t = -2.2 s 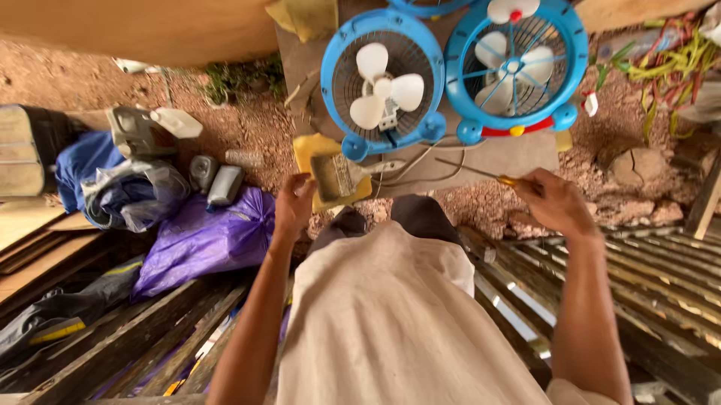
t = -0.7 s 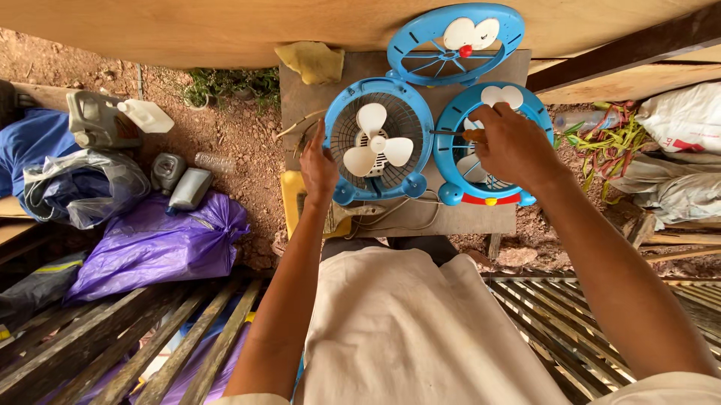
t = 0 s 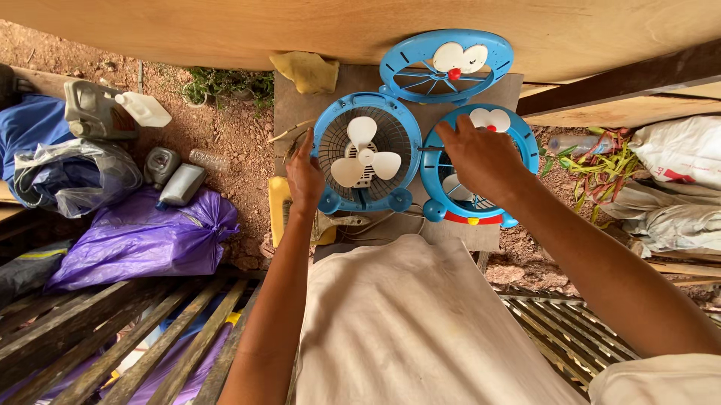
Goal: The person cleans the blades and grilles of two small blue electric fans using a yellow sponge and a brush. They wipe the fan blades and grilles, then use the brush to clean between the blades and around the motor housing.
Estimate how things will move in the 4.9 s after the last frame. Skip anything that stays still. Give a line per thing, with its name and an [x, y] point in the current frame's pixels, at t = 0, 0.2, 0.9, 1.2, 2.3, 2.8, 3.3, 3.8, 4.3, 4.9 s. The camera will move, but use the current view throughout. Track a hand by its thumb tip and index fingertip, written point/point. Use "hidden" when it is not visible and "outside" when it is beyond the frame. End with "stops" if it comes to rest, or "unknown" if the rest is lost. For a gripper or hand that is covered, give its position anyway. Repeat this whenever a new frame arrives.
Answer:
screwdriver with amber handle: [437, 149] [436, 149] [437, 137] [425, 102] [413, 97] [390, 111] [337, 152] [336, 150] [313, 158] [321, 153]
right hand: [460, 157]/[449, 132] [445, 151]/[460, 142] [449, 137]/[451, 134] [430, 104]/[432, 103] [416, 92]/[425, 76] [403, 116]/[402, 106] [347, 160]/[346, 146] [345, 157]/[348, 142] [313, 160]/[331, 138] [325, 158]/[319, 135]

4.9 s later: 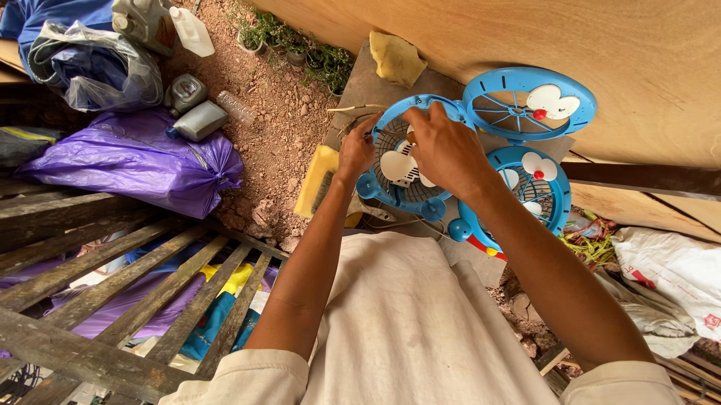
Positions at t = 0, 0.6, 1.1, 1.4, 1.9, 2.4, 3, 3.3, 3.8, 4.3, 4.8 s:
screwdriver with amber handle: [406, 136] [405, 138] [408, 133] [459, 153] [469, 230] [476, 210] [470, 202] [463, 208] [459, 210] [460, 216] [415, 163]
left hand: [368, 139]/[380, 111] [368, 140]/[379, 112] [366, 138]/[379, 111] [369, 157]/[363, 137] [367, 185]/[366, 162] [368, 183]/[362, 167] [370, 177]/[362, 159] [362, 175]/[362, 160] [372, 170]/[365, 145] [378, 172]/[369, 144] [423, 166]/[429, 173]
right hand: [409, 142]/[411, 119] [409, 127]/[429, 127] [424, 145]/[425, 120] [466, 162]/[477, 159] [477, 243]/[477, 235] [484, 229]/[490, 217] [477, 222]/[479, 212] [474, 220]/[473, 212] [469, 214]/[471, 214] [470, 222]/[468, 220] [433, 212]/[436, 193]

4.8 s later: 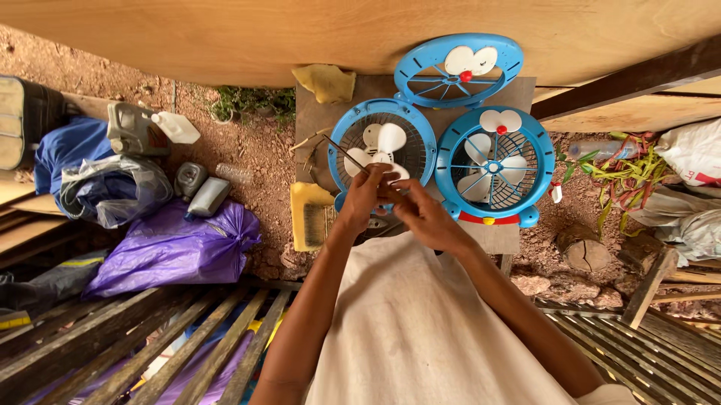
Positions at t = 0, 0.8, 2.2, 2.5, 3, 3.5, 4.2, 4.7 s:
screwdriver with amber handle: [366, 170] [327, 133] [450, 184] [477, 196] [469, 221] [408, 216] [398, 203] [396, 201]
left hand: [376, 169]/[389, 171] [336, 160]/[331, 150] [388, 177]/[402, 187] [324, 228]/[327, 228] [322, 236]/[319, 231] [336, 210]/[327, 199] [354, 193]/[333, 166] [353, 193]/[334, 165]
right hand: [396, 208]/[393, 189] [384, 159]/[383, 139] [463, 194]/[464, 179] [496, 206]/[494, 188] [492, 215]/[483, 204] [418, 225]/[426, 212] [405, 214]/[411, 201] [395, 203]/[413, 206]

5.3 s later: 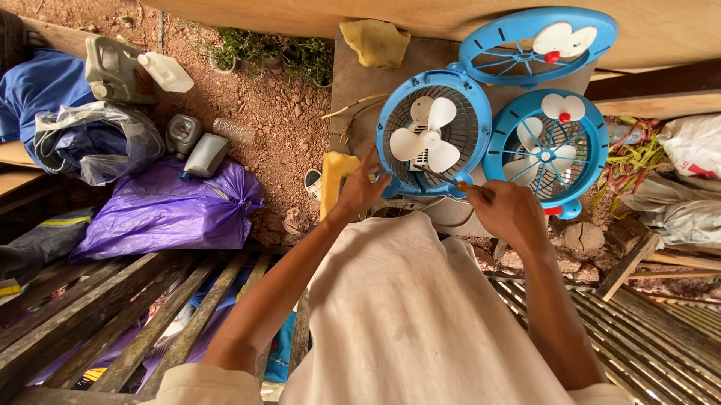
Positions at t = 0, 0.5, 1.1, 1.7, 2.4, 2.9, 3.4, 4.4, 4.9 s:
screwdriver with amber handle: [456, 183] [429, 157] [415, 144] [410, 140] [503, 154] [334, 128] [323, 150] [319, 170] [408, 205]
blue fan with exposed white blades: [433, 136] [428, 138] [426, 137] [423, 136] [421, 139] [427, 144] [416, 138] [419, 144] [430, 153]
left hand: [387, 178]/[369, 146] [372, 141]/[372, 128] [366, 137]/[375, 131] [362, 135]/[370, 128] [375, 153]/[345, 121] [347, 134]/[353, 134] [333, 157]/[341, 161] [338, 171]/[342, 174] [380, 183]/[395, 192]
right hand: [467, 191]/[477, 199] [448, 171]/[450, 158] [432, 140]/[436, 133] [424, 153]/[419, 133] [515, 158]/[504, 158] [418, 174]/[426, 156] [420, 144]/[410, 134] [425, 139]/[440, 155] [414, 239]/[435, 203]

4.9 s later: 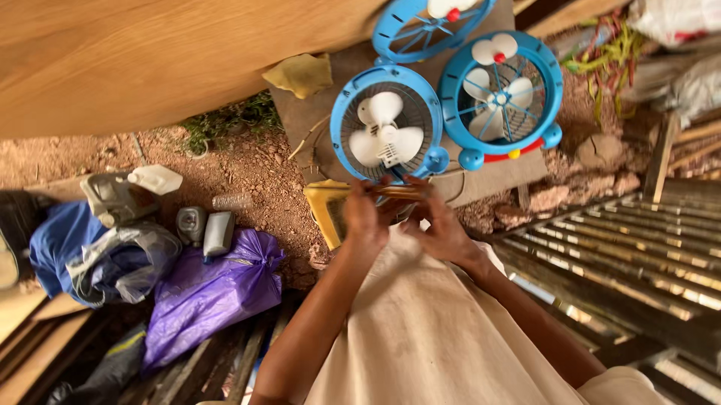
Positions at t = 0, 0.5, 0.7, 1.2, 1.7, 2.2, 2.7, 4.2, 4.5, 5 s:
screwdriver with amber handle: [389, 192] [632, 150] [678, 129] [640, 122] [555, 152] [565, 144] [582, 128] [383, 150] [311, 149] [327, 127]
left hand: [358, 184]/[376, 185] [444, 186]/[455, 183] [445, 179]/[451, 175] [452, 196]/[444, 191] [435, 186]/[427, 185] [436, 184]/[430, 185] [411, 216]/[399, 209] [382, 182]/[379, 182] [325, 159]/[336, 166] [343, 144]/[353, 155]
right hand: [404, 221]/[408, 181] [697, 151]/[676, 155] outside [682, 103]/[662, 112] [555, 151]/[554, 147] [576, 133]/[569, 134] [602, 115]/[595, 118] [433, 187]/[444, 156] [409, 135]/[385, 132] [396, 116]/[399, 111]

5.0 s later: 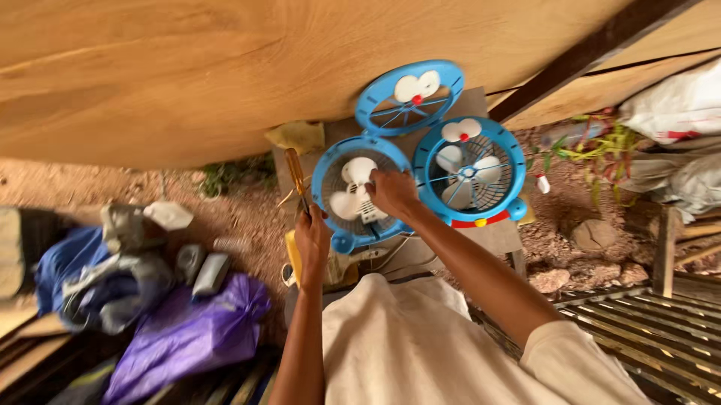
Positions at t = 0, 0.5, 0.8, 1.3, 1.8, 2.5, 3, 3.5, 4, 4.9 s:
screwdriver with amber handle: [301, 191] [316, 195] [307, 189] [297, 198] [300, 196] [444, 205] [408, 225] [393, 232] stops
left hand: [313, 208]/[324, 219] [322, 211]/[328, 211] [312, 206]/[319, 205] [302, 213]/[311, 214] [307, 214]/[316, 216] [343, 234]/[337, 209] [346, 248]/[342, 214] [347, 249]/[346, 221] stops
right hand: [368, 187]/[372, 183] [366, 211]/[357, 187] [361, 190]/[368, 187] [353, 219]/[343, 200] [355, 190]/[363, 182] [454, 208]/[464, 201] [412, 229]/[420, 218] [394, 242]/[401, 228] [394, 241]/[401, 229] [401, 235]/[407, 225]

